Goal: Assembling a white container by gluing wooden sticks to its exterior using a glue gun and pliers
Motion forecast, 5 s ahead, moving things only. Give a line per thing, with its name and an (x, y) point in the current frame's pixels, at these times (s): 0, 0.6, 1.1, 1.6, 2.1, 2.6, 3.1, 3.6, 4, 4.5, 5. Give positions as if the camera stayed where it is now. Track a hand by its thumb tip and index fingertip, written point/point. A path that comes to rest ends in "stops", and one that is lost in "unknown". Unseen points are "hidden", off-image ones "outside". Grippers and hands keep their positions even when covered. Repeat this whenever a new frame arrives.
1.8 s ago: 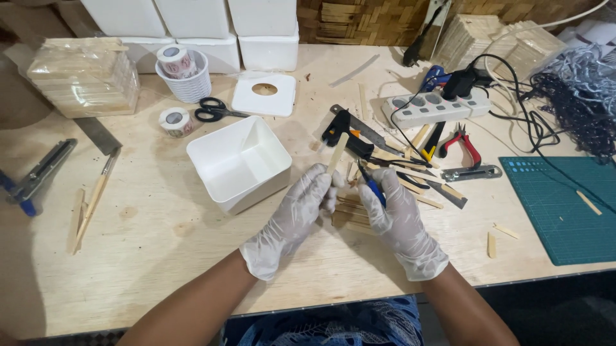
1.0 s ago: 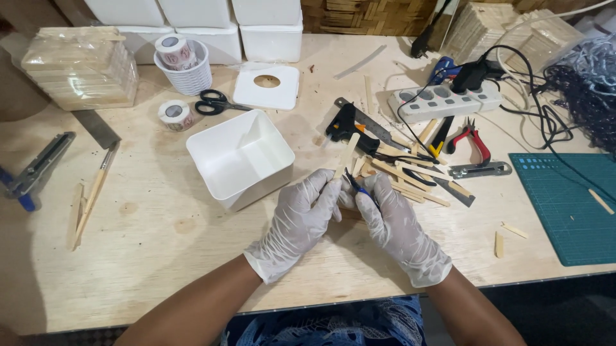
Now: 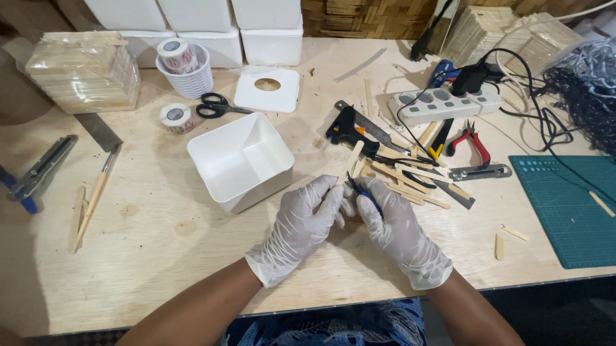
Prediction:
left hand: (343, 187)/(349, 184) (347, 191)/(353, 194) (345, 188)/(352, 194) (345, 189)/(354, 195) (347, 189)/(357, 194) (341, 184)/(350, 189) (342, 187)/(350, 191) (340, 187)/(349, 192) (340, 187)/(348, 187) (340, 187)/(350, 188) (343, 188)/(352, 192)

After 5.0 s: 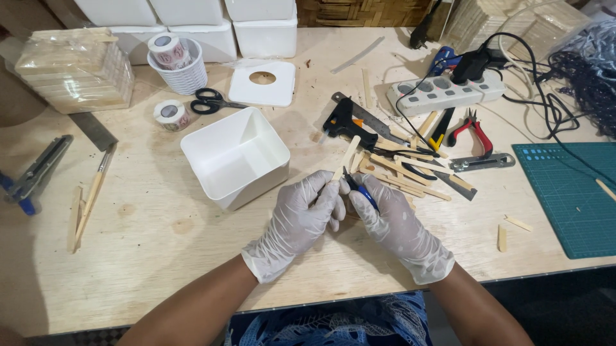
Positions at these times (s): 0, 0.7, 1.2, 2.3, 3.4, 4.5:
left hand: (339, 182)/(348, 186) (340, 184)/(349, 192) (336, 181)/(347, 185) (339, 184)/(347, 177) (332, 171)/(334, 182) (339, 177)/(338, 189)

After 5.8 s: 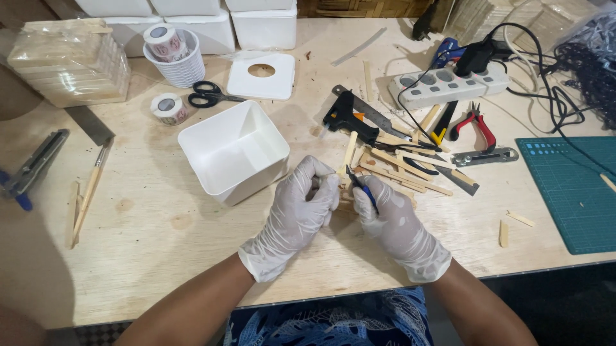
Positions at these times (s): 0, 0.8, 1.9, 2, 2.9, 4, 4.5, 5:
flat wooden craft stick: (348, 155) (319, 155) (309, 152) (310, 151) (314, 162) (310, 170) (312, 165) (310, 159)
blue-handled cutting pliers: (363, 188) (361, 164) (340, 155) stops
left hand: (338, 175)/(336, 183) (311, 156)/(321, 151) (310, 144)/(304, 129) (308, 144)/(301, 130) (304, 130)/(301, 126) (292, 141)/(293, 152) (302, 143)/(300, 146) (294, 137)/(296, 140)
right hand: (355, 191)/(355, 185) (358, 173)/(365, 151) (326, 160)/(317, 139) (329, 161)/(317, 140) (318, 176)/(319, 179) (311, 189)/(314, 186) (315, 185)/(321, 187) (316, 182)/(319, 178)

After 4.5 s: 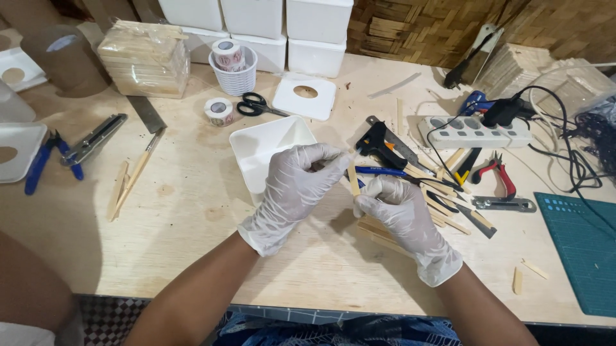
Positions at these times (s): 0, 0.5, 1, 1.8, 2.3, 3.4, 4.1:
flat wooden craft stick: (353, 181) (352, 175) (352, 175) (386, 144) (398, 148) (379, 171) (369, 180)
open white plastic container: (271, 155) (271, 155) (271, 155) (281, 149) (299, 150) stops
left hand: (350, 159)/(347, 162) (344, 153)/(345, 156) (347, 157)/(344, 156) (307, 179)/(307, 168) (369, 157)/(356, 127) (373, 185)/(383, 195) (369, 195)/(373, 199)
right hand: (351, 200)/(355, 203) (351, 198)/(354, 195) (351, 193)/(354, 190) (390, 160)/(390, 155) (398, 152)/(401, 146) (391, 162)/(400, 151) (389, 164)/(400, 146)

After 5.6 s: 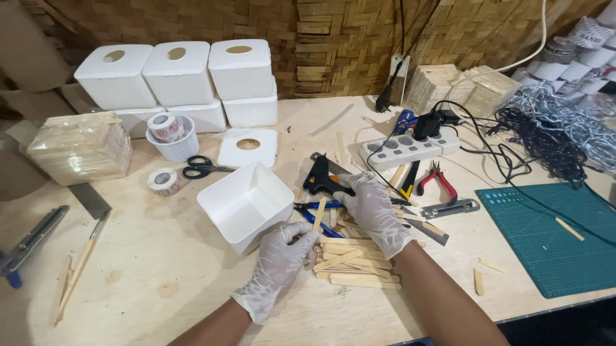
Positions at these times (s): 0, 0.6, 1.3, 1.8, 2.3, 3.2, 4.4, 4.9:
flat wooden craft stick: (319, 216) (319, 219) (315, 194) stops
black hot glue gun: (324, 179) (324, 178) (369, 165) (363, 192) (353, 198) (352, 197) (350, 201) (352, 202)
left hand: (320, 233)/(319, 232) (317, 233)/(314, 225) (324, 213)/(322, 208) (318, 212)/(319, 210) (318, 210)/(319, 210) (319, 213)/(321, 213) stops
right hand: (334, 196)/(337, 177) (332, 192)/(335, 170) (366, 184)/(365, 169) (358, 207)/(365, 194) (344, 211)/(350, 196) (343, 210)/(350, 198) (343, 214)/(350, 204) (345, 220)/(352, 209)

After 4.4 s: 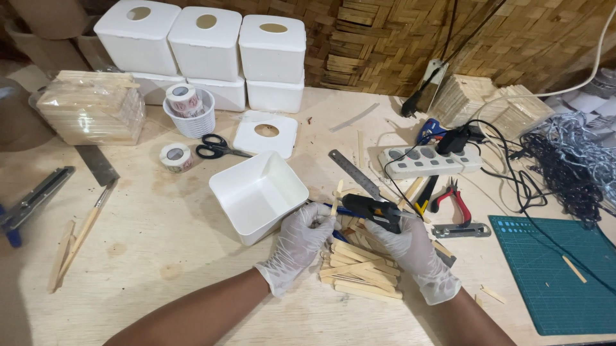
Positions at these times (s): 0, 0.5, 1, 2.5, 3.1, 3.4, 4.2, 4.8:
flat wooden craft stick: (336, 200) (337, 200) (336, 201) (314, 185) (329, 211) (362, 200) (345, 207) (332, 216)
black hot glue gun: (372, 210) (371, 210) (371, 211) (347, 170) stops
open white plastic container: (259, 196) (259, 196) (259, 196) (259, 196) (259, 196) (262, 193) (297, 196) (306, 198)
left hand: (338, 219)/(339, 219) (339, 221)/(340, 220) (336, 223)/(336, 222) (317, 208)/(311, 199) (331, 220)/(326, 210) (301, 204)/(293, 182) (295, 201)/(301, 190) (306, 224)/(309, 198)
right hand: (362, 222)/(369, 212) (362, 228)/(370, 216) (360, 227)/(369, 218) (324, 207)/(312, 208) (337, 220)/(331, 225) (363, 210)/(359, 212) (353, 215)/(354, 213) (351, 221)/(350, 226)

